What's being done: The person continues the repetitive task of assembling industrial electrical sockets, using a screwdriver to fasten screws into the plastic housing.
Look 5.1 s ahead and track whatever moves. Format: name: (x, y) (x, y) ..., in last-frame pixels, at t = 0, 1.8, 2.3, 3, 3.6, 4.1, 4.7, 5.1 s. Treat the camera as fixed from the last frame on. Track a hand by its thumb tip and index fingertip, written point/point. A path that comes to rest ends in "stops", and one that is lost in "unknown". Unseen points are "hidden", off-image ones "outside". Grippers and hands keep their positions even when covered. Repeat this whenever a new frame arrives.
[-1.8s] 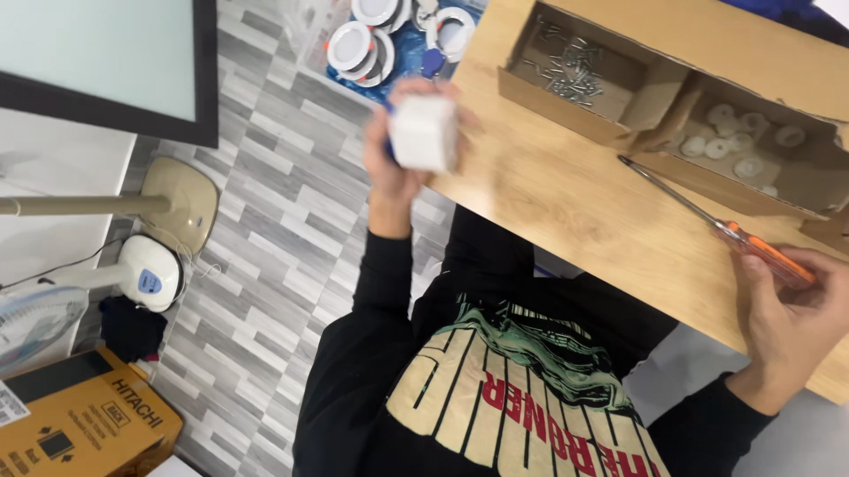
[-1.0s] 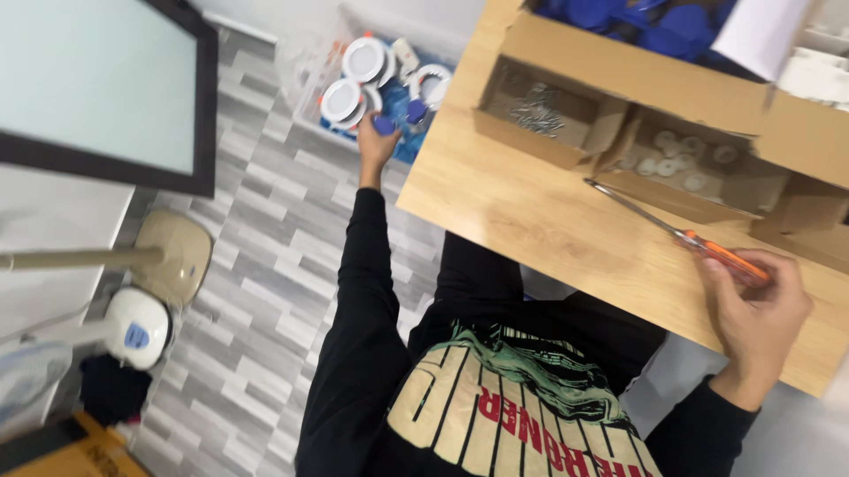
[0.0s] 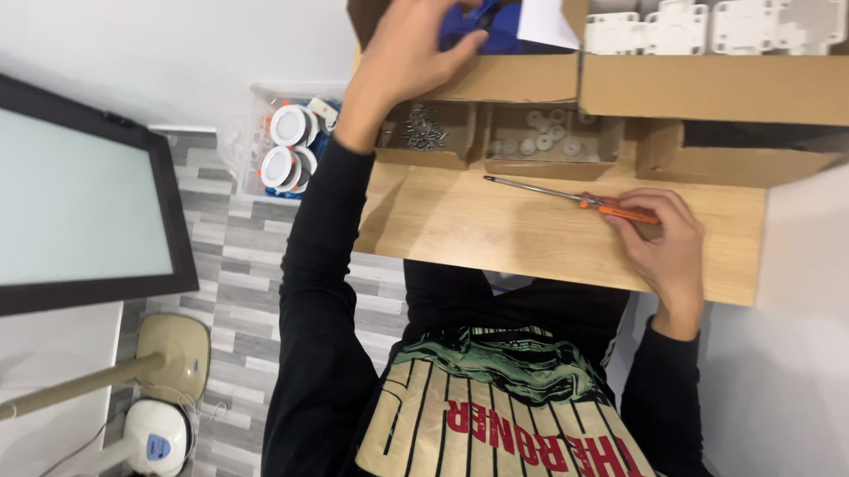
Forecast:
black rubber gasket: hidden hidden hidden (649, 222) (556, 247) (550, 232) stops
left hand: (479, 32)/(473, 8) (547, 259)/(555, 217) (556, 252)/(553, 216) (555, 273)/(537, 218) (545, 265)/(541, 239) (535, 244)/(542, 246) stops

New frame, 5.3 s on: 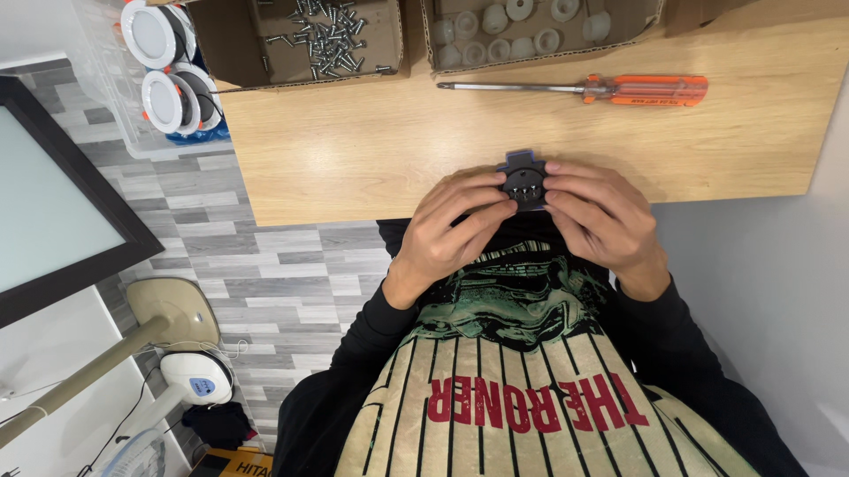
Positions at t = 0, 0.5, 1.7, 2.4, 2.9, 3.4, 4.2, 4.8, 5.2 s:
blue socket body with black core: (524, 182) (527, 183) (526, 189) (514, 194) (496, 188) (484, 188) (484, 213) (489, 229) (495, 231)
black rubber gasket: (525, 186) (529, 189) (526, 193) (516, 198) (501, 192) (489, 193) (484, 217) (492, 232) (498, 234)
left hand: (513, 204)/(520, 204) (512, 206)/(518, 208) (526, 211)/(528, 152) (530, 217)/(508, 163) (515, 206)/(487, 152) (503, 208)/(473, 153) (490, 241)/(475, 172) (484, 250)/(492, 186) (490, 255)/(501, 188)
right hand: (540, 190)/(539, 192) (552, 196)/(544, 207) (548, 172)/(543, 167) (627, 63)/(628, 61) unknown

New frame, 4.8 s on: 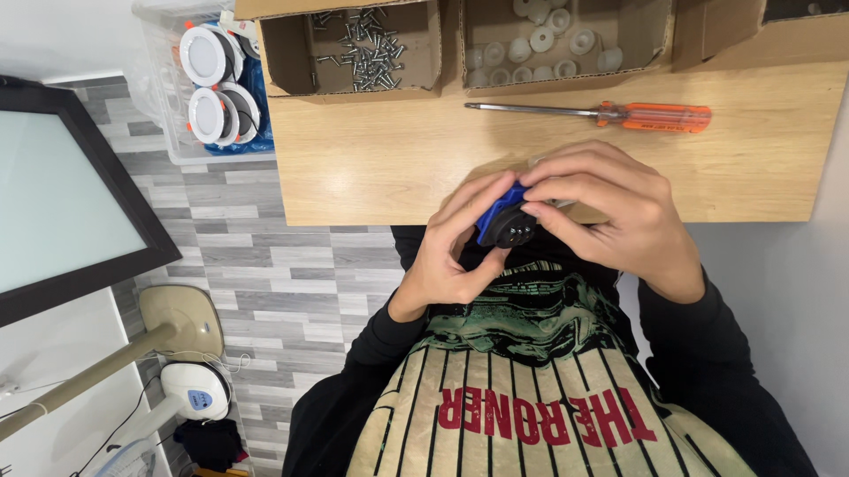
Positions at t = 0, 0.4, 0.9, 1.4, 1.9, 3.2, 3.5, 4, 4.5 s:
blue socket body with black core: (507, 217) (513, 220) (507, 235) (503, 235) (504, 229) (507, 227) (509, 225) stops
left hand: (500, 243)/(512, 179) (506, 246)/(520, 181) (500, 236)/(520, 183) (488, 240)/(523, 183) (485, 235)/(521, 179) (524, 261)/(515, 183) (526, 260)/(516, 180) stops
right hand: (520, 206)/(527, 196) (526, 202)/(535, 196) (519, 215)/(511, 202) (534, 211)/(524, 198) (537, 217)/(523, 199) (525, 202)/(525, 189) (527, 199)/(525, 189) (529, 188)/(529, 188) (530, 188)/(532, 191)

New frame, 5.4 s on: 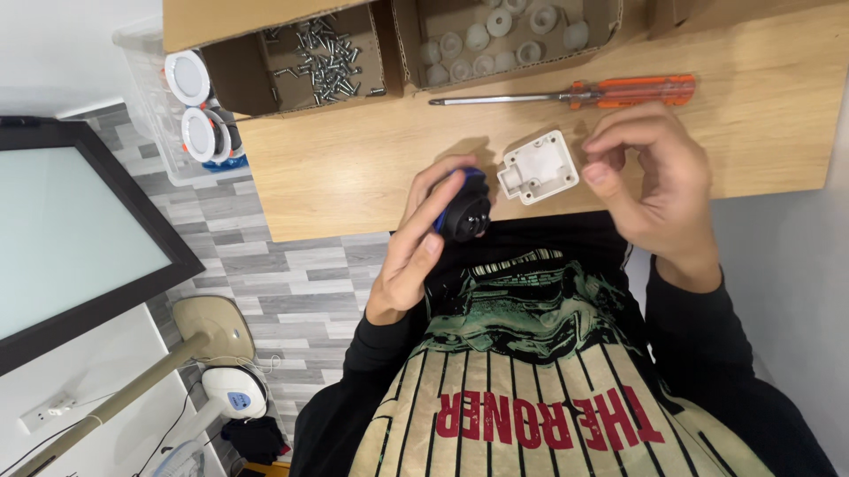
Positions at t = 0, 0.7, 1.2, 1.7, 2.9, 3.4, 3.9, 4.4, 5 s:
blue socket body with black core: (463, 208) (533, 182) (545, 169) (545, 171) (539, 173) (540, 173) (541, 170) (533, 180) (525, 180)
white plastic socket housing: (537, 168) (537, 168) (537, 168) (537, 168) (535, 169) (537, 163) (538, 156) (521, 182) (508, 193)
left hand: (441, 240)/(461, 178) (539, 242)/(499, 155) (540, 197)/(529, 141) (542, 197)/(529, 140) (551, 203)/(549, 152) (558, 206)/(558, 160) (557, 202)/(562, 166) (551, 205)/(543, 166) (535, 222)/(534, 168)
right hand: (587, 162)/(591, 147) (557, 210)/(576, 164) (551, 192)/(568, 130) (553, 192)/(563, 134) (543, 199)/(553, 140) (538, 194)/(546, 132) (543, 189)/(541, 151) (507, 111)/(488, 73) (452, 21)/(505, 35)

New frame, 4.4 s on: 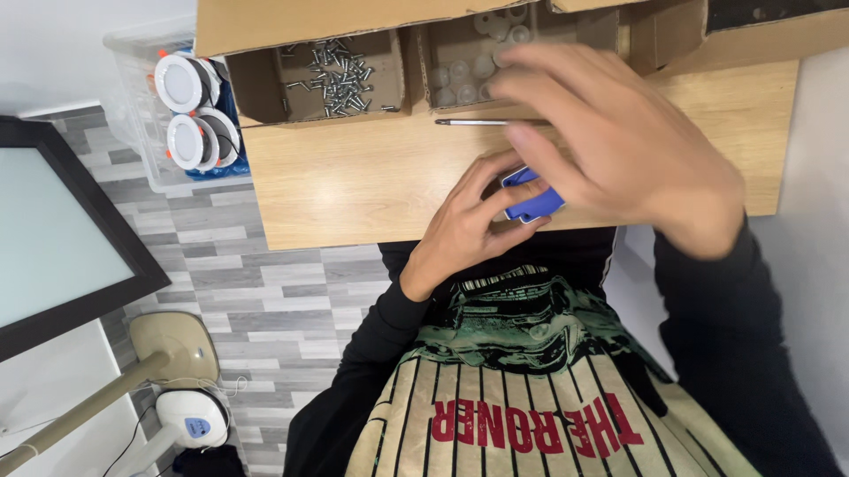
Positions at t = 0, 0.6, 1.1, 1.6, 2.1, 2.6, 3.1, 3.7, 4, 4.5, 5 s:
orange-handled screwdriver: (520, 122) (520, 122) (520, 122) (520, 122) (520, 122) (520, 122) (520, 122) (520, 122) (520, 122) (520, 122) (556, 138)
blue socket body with black core: (532, 196) (526, 195) (531, 201) (514, 214) (513, 205) (524, 217) (534, 231) (515, 254) (534, 257) (528, 268) (522, 226)
white plastic socket housing: (529, 193) (520, 204) (535, 210) (526, 207) (529, 194) (542, 196) (543, 198) (520, 224) (523, 225) (522, 234) (511, 218)
small white plastic grommet: hidden hidden hidden (611, 184) (563, 220) (555, 218) hidden hidden hidden hidden hidden
left hand: (546, 219)/(543, 183) (534, 233)/(536, 184) (517, 227)/(533, 193) (534, 260)/(526, 200) (531, 231)/(520, 184) (542, 238)/(525, 198) (545, 243)/(534, 225) (514, 272)/(517, 254) (537, 262)/(543, 278) (533, 274)/(529, 284) (533, 244)/(521, 216)
right hand: (521, 130)/(502, 97) (467, 50)/(509, 67) (496, 129)/(502, 82) (603, 194)/(612, 173) (557, 230)/(567, 212) (549, 225)/(556, 212) (573, 212)/(566, 197) (562, 260)/(565, 218) (575, 206)/(557, 238) (574, 217)/(558, 226) (597, 149)/(621, 125)

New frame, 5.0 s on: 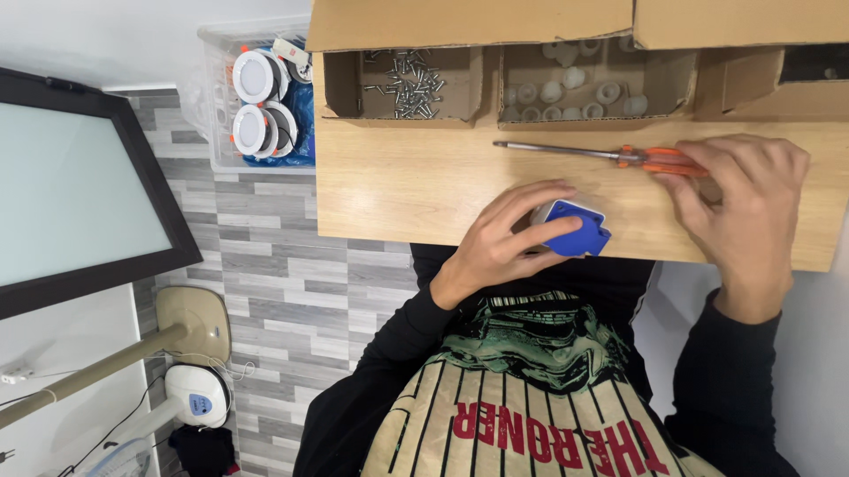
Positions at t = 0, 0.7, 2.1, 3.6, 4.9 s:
orange-handled screwdriver: (614, 155) (593, 120) (648, 186) (667, 211) (749, 184)
blue socket body with black core: (574, 231) (571, 221) (553, 206) stops
white plastic socket housing: (568, 220) (566, 216) (547, 203) stops
small metal screw: hidden hidden (460, 146) (470, 195) (583, 186)
left hand: (580, 253)/(576, 220) (580, 249)/(572, 208) (460, 193)/(433, 163) (470, 204)/(457, 199) (577, 243)/(561, 185)
right hand: (653, 171)/(680, 151) (635, 150)/(648, 119) (791, 225)/(817, 188) (821, 245)/(768, 197) outside

